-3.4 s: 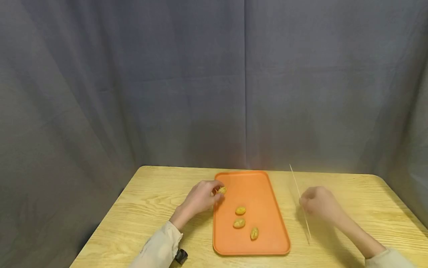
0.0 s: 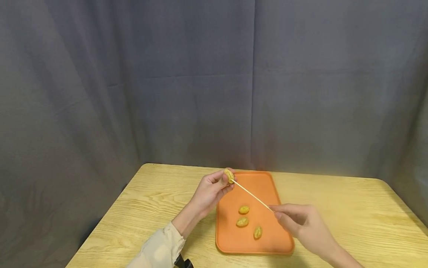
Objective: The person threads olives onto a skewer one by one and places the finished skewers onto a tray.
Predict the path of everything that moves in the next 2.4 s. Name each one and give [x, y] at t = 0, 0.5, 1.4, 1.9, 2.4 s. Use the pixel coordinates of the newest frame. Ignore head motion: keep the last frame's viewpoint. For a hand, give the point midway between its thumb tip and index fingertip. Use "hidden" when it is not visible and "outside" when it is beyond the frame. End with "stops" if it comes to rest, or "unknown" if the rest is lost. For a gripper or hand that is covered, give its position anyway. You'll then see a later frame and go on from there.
wooden skewer: [257, 199] [255, 198] [244, 189] [243, 186] [237, 177]
green olive: [229, 176] [232, 176] [233, 177] [237, 177] [228, 166]
left hand: [232, 172] [234, 177] [236, 175] [242, 174] [230, 162]
right hand: [270, 207] [267, 206] [253, 197] [249, 192] [250, 194]

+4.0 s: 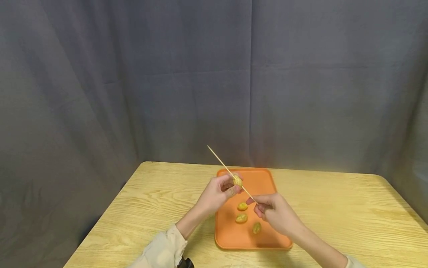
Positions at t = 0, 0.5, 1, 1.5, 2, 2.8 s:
wooden skewer: [236, 180] [237, 180] [248, 172] [263, 163] [272, 157] [269, 159]
green olive: [237, 181] [244, 188] [252, 180] [269, 172] [278, 167] [277, 169]
left hand: [242, 182] [249, 187] [243, 179] [242, 185] [245, 198] [245, 195]
right hand: [253, 202] [254, 202] [259, 194] [272, 184] [282, 177] [280, 178]

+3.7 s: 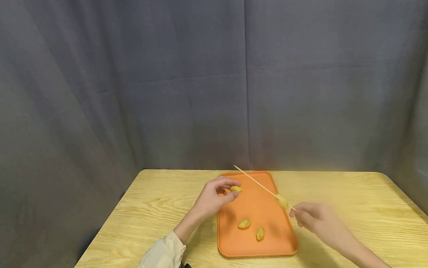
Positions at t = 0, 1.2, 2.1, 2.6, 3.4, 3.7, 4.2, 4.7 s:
wooden skewer: [267, 190] [268, 203] [265, 205] [262, 207] [260, 204] stops
green olive: [282, 202] [288, 216] [285, 218] [281, 220] [276, 219] stops
green olive: [235, 189] [228, 181] [227, 183] [230, 185] [234, 183] [236, 181] [235, 185] [243, 192]
left hand: [239, 186] [228, 175] [229, 177] [231, 179] [237, 181] [236, 178] [235, 185] [242, 192]
right hand: [290, 208] [300, 219] [295, 221] [291, 225] [287, 225] stops

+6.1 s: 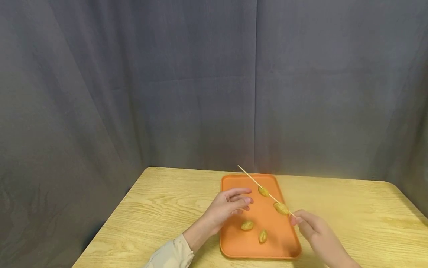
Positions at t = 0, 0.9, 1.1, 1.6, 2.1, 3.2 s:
wooden skewer: [269, 194] [282, 189] [281, 188] [281, 189] [280, 189] [272, 198]
green olive: [282, 208] [293, 201] [292, 201] [292, 201] [292, 202] [290, 211]
green olive: [263, 192] [276, 186] [276, 186] [275, 186] [275, 186] [268, 198]
green olive: [247, 226] [248, 225] [248, 225] [247, 220] [243, 203] [227, 181]
left hand: [250, 192] [248, 221] [248, 222] [248, 217] [243, 201] [230, 178]
right hand: [289, 215] [300, 207] [300, 207] [299, 207] [300, 207] [301, 214]

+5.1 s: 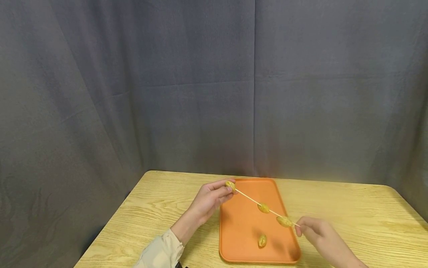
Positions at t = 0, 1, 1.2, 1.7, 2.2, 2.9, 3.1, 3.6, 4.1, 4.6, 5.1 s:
wooden skewer: [265, 208] [263, 210] [260, 207] [259, 208] [258, 208] [256, 206] [255, 207] [253, 206] [256, 201] stops
green olive: [284, 221] [279, 223] [275, 220] [273, 220] [271, 222] [268, 221] [268, 222] [265, 221] [267, 216] stops
green olive: [263, 208] [259, 208] [256, 204] [255, 204] [253, 203] [252, 202] [251, 203] [255, 207] [257, 203] stops
green olive: [231, 186] [236, 192] [234, 188] [235, 187] [241, 196] [240, 193] [239, 194] [236, 192] [240, 189] [245, 194] [247, 193]
left hand: [233, 186] [239, 191] [237, 188] [236, 188] [243, 194] [250, 197] [249, 199] [250, 203] [240, 183] [243, 188] [243, 186]
right hand: [295, 224] [288, 227] [284, 226] [283, 228] [280, 229] [278, 230] [277, 231] [274, 231] [277, 226] stops

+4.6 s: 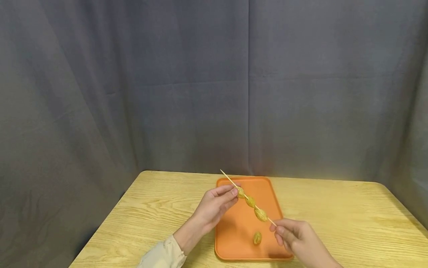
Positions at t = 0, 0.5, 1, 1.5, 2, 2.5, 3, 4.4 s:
wooden skewer: [250, 199] [252, 199] [262, 191] [267, 189] [266, 190] [266, 190] [265, 188] [251, 201]
green olive: [261, 214] [263, 213] [272, 204] [276, 201] [275, 202] [276, 203] [276, 202] [266, 214]
green olive: [250, 201] [252, 200] [262, 193] [267, 190] [266, 192] [267, 192] [266, 190] [254, 203]
green olive: [239, 192] [242, 191] [252, 182] [257, 180] [256, 182] [256, 182] [255, 180] [242, 195]
green olive: [257, 238] [257, 238] [257, 238] [257, 238] [257, 238] [255, 232] [237, 196] [217, 173]
left hand: [238, 187] [238, 184] [248, 203] [253, 220] [257, 233] [254, 227] [237, 192] [218, 169]
right hand: [270, 224] [272, 222] [280, 215] [284, 212] [283, 213] [284, 213] [284, 212] [278, 222]

